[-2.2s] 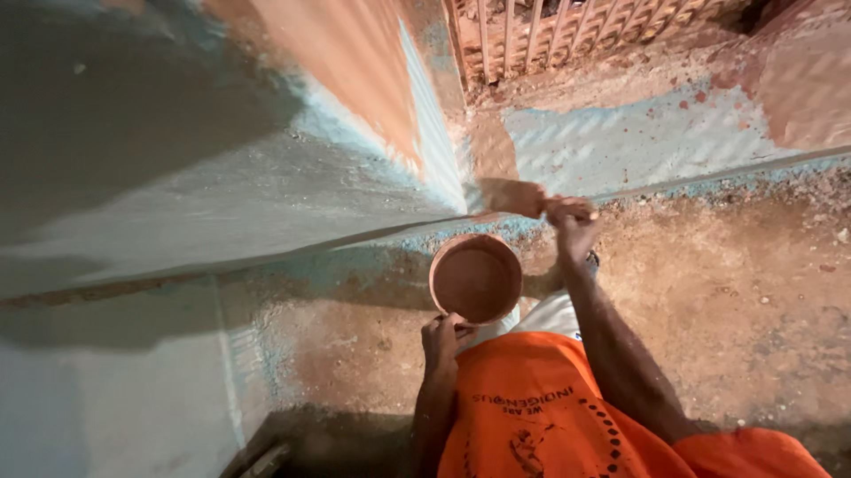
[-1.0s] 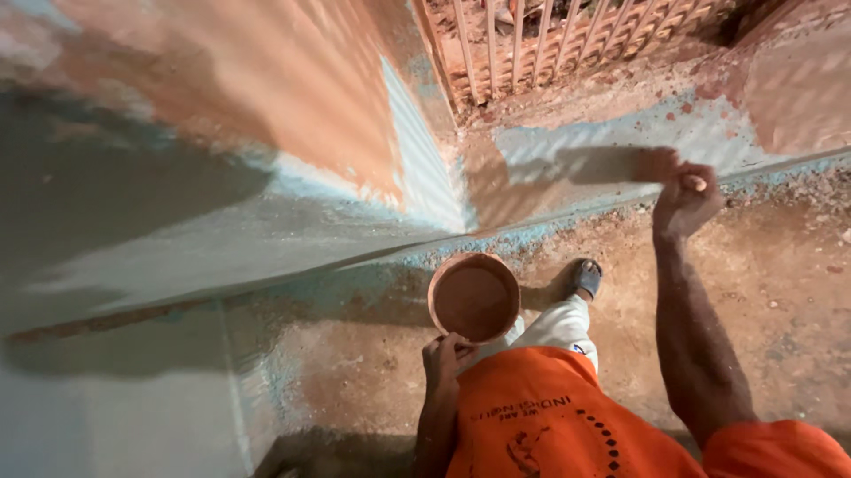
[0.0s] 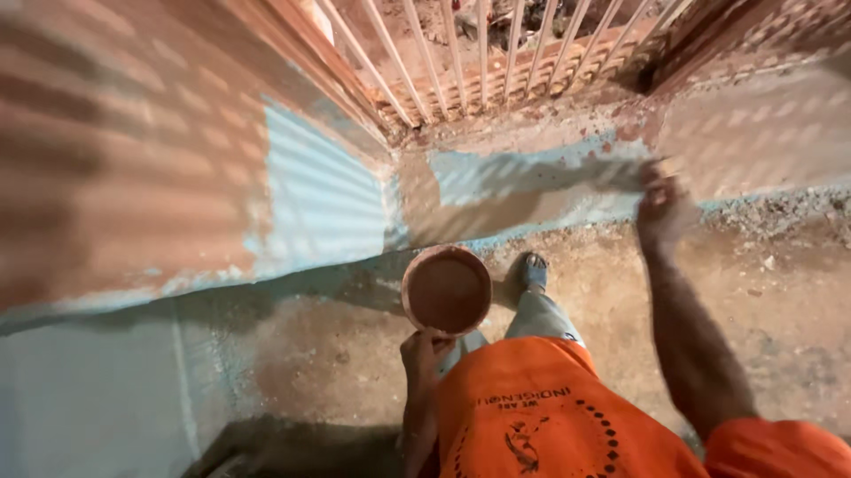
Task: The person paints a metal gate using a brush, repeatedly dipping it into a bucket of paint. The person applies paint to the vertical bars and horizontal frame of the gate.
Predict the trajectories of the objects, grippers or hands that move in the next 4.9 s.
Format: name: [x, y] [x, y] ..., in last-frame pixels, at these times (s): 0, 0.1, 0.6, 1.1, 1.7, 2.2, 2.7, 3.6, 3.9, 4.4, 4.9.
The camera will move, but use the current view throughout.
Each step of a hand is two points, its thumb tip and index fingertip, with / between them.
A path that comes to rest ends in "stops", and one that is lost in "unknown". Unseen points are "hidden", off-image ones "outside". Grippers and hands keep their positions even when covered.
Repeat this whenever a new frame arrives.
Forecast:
small paint bucket: [447, 289] [455, 286] [488, 266] [493, 258] [482, 228] [461, 237] [472, 230] [462, 201] [466, 208] stops
wide paintbrush: [658, 173] [594, 187] [571, 203] [492, 253] [481, 221] [482, 219] [565, 150] [599, 167] [668, 133] [622, 144] [672, 131]
left hand: [437, 328]/[441, 333] [446, 323]/[449, 327] [473, 304]/[480, 310] [482, 302]/[489, 307] [463, 272]/[471, 274] [434, 261]/[436, 275] [483, 225]/[438, 212] [517, 185]/[497, 175] [544, 185]/[510, 160] [578, 165]/[566, 144] [598, 153]/[575, 157]
right hand: [653, 181]/[650, 182] [597, 196]/[597, 193] [622, 202]/[620, 205] [491, 276]/[493, 280] [485, 242]/[479, 241] [508, 206]/[501, 206] [601, 147]/[603, 147] [630, 160]/[631, 155] [687, 142]/[691, 133] [635, 145]/[644, 136] [693, 142]/[691, 130]

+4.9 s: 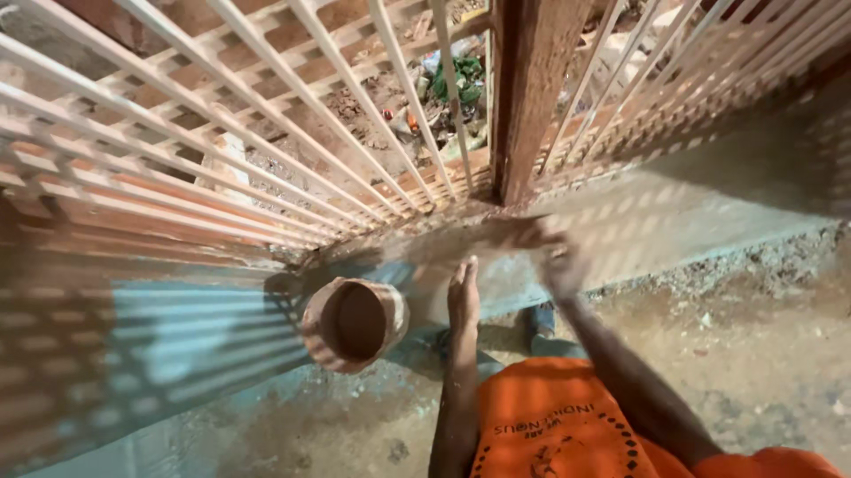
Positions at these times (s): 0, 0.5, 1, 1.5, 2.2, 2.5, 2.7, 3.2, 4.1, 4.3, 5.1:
wide paintbrush: [532, 234] [503, 233] [594, 201] [496, 235] [515, 228] [536, 226] [634, 192] [503, 245] [687, 192] [574, 226] [692, 193]
left hand: [473, 258]/[466, 257] [449, 265]/[438, 273] [471, 259]/[463, 264] [490, 247]/[481, 246] [529, 224]/[531, 224] [521, 236]/[521, 239] [532, 233]/[519, 238] [496, 251]/[490, 253] [487, 256]/[478, 262] stops
right hand: [550, 243]/[547, 232] [517, 229]/[516, 221] [605, 205]/[603, 203] [513, 232]/[512, 226] [534, 238]/[536, 235] [562, 225]/[557, 221] [660, 202]/[660, 194] [517, 253]/[512, 249] [699, 204]/[709, 193] [577, 235]/[576, 225] [721, 192]/[721, 184]

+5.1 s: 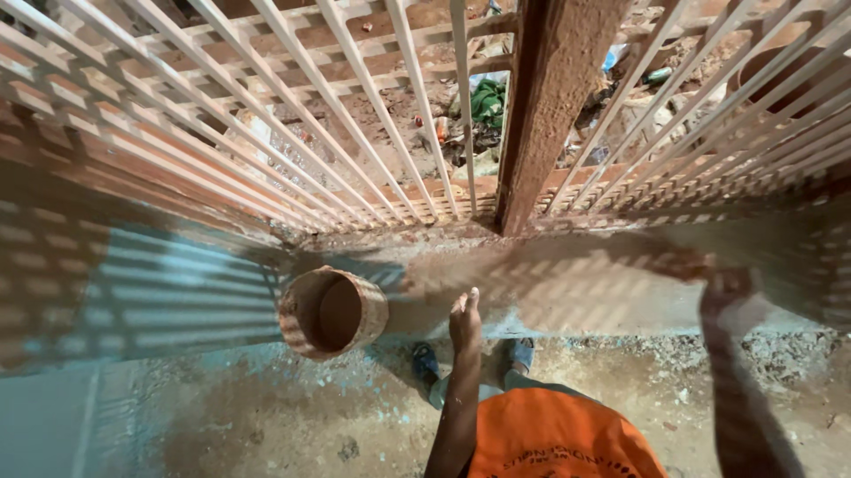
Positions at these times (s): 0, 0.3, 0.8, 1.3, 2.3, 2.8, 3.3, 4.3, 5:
wide paintbrush: [689, 267] [647, 268] [495, 270] [720, 238] [681, 263] [540, 268] [575, 274] [678, 270] [482, 276]
left hand: [473, 283]/[465, 289] [480, 285]/[472, 290] [477, 288]/[481, 300] [483, 281]/[481, 284] [559, 286]/[554, 282] [516, 288]/[521, 292] [518, 282]/[523, 282] [483, 298]/[488, 301] [486, 302]/[493, 315]
right hand: [717, 272]/[719, 265] [657, 270]/[660, 265] [516, 265]/[517, 264] [720, 248]/[729, 244] [699, 267]/[701, 267] [541, 290]/[539, 280] [610, 275]/[613, 266] [681, 278]/[680, 274] [491, 288]/[488, 293]

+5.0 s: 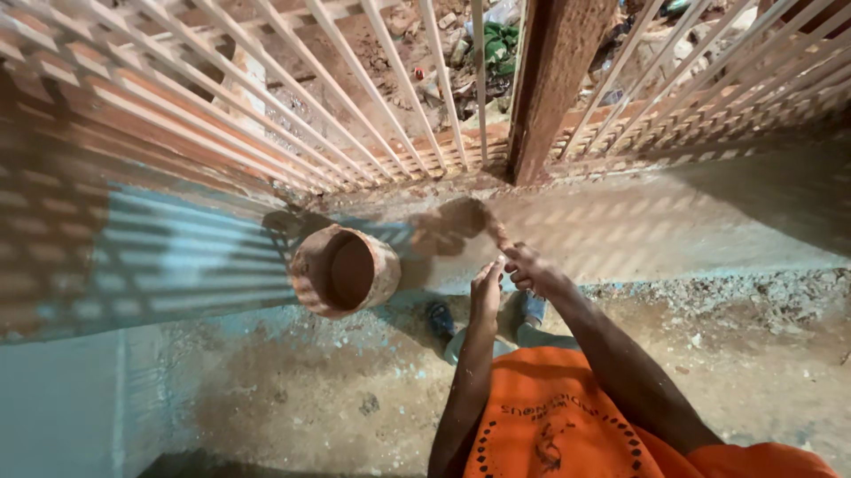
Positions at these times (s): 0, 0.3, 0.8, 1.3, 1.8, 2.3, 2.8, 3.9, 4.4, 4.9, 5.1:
wide paintbrush: [495, 228] [588, 226] [619, 232] [551, 251] [659, 234] [506, 253] [661, 225] [564, 235] [564, 234] [575, 239] [485, 256]
left hand: [500, 255]/[507, 268] [505, 247]/[510, 246] [510, 249]/[513, 250] [517, 246]/[521, 246] [518, 243]/[519, 249] [502, 230]/[495, 229] [521, 245]/[512, 246] [511, 238]/[511, 253] [493, 264]/[490, 265] [499, 271]/[497, 270] [494, 274]/[494, 273]
right hand: [504, 240]/[501, 246] [603, 227]/[586, 230] [616, 245]/[609, 240] [574, 256]/[554, 259] [638, 246]/[635, 245] [549, 255]/[525, 261] [649, 235]/[641, 231] [574, 243]/[564, 248] [594, 245]/[589, 250] [575, 257]/[574, 265] [510, 275]/[504, 275]

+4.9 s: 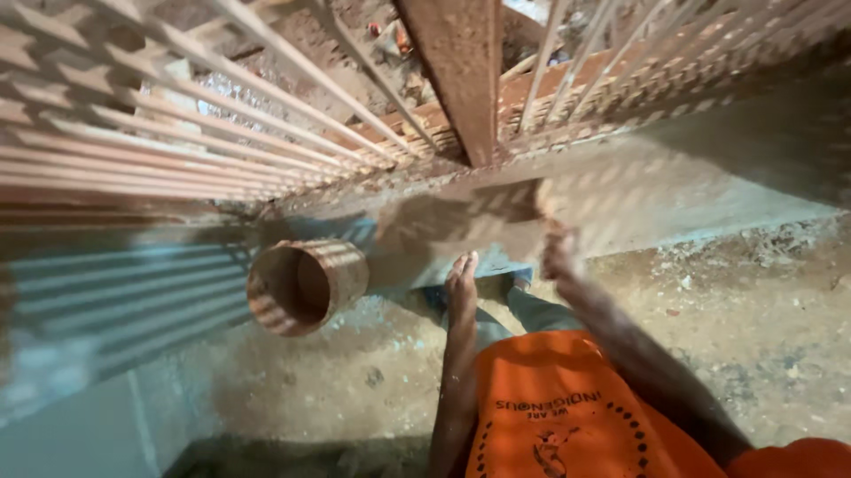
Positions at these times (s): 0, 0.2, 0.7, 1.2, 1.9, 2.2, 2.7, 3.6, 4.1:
wide paintbrush: [548, 210] [456, 238] [672, 190] [430, 247] [569, 214] [436, 239] [680, 175] [634, 183] [596, 194]
left hand: [471, 254]/[471, 250] [466, 258]/[468, 254] [466, 257]/[466, 255] [440, 272]/[443, 267] [470, 249]/[474, 233] [439, 255]/[430, 241] [484, 235]/[486, 221] [529, 203]/[526, 173] [520, 216]/[518, 198]
right hand: [549, 229]/[549, 238] [484, 255]/[478, 256] [674, 220]/[663, 220] [458, 257]/[450, 265] [563, 247]/[562, 241] [472, 251]/[464, 260] [671, 202]/[667, 193] [622, 198]/[623, 207] [610, 208]/[597, 209]

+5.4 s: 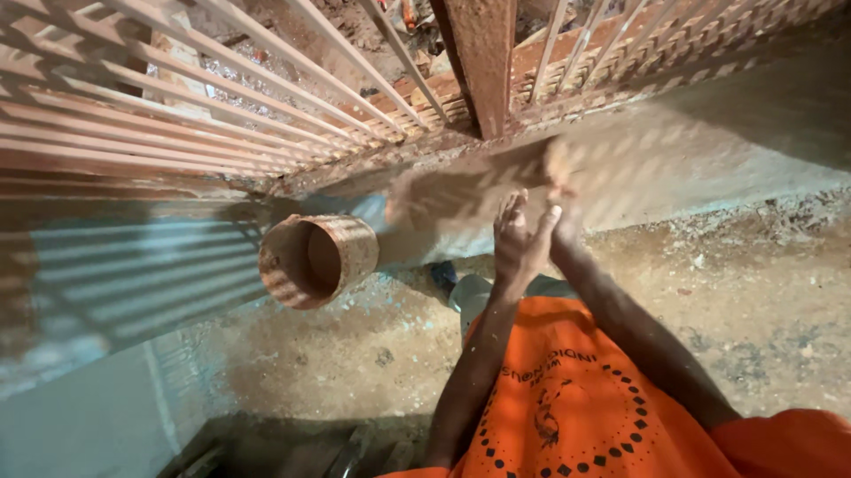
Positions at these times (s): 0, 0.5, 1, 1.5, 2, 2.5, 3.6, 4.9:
wide paintbrush: [556, 173] [625, 151] [477, 214] [651, 196] [477, 243] [485, 242] [516, 242] [540, 231]
left hand: [555, 210]/[518, 191] [570, 246]/[544, 211] [561, 238]/[528, 206] [567, 247]/[542, 214] [486, 253]/[464, 230] [473, 263]/[455, 241] [475, 265]/[458, 243] [509, 235]/[517, 238]
right hand: [596, 171]/[562, 175] [626, 170]/[616, 167] [544, 213]/[514, 209] [656, 224]/[641, 224] [500, 252]/[490, 253] [497, 276]/[493, 265] [527, 277]/[521, 258] [549, 271]/[546, 267]

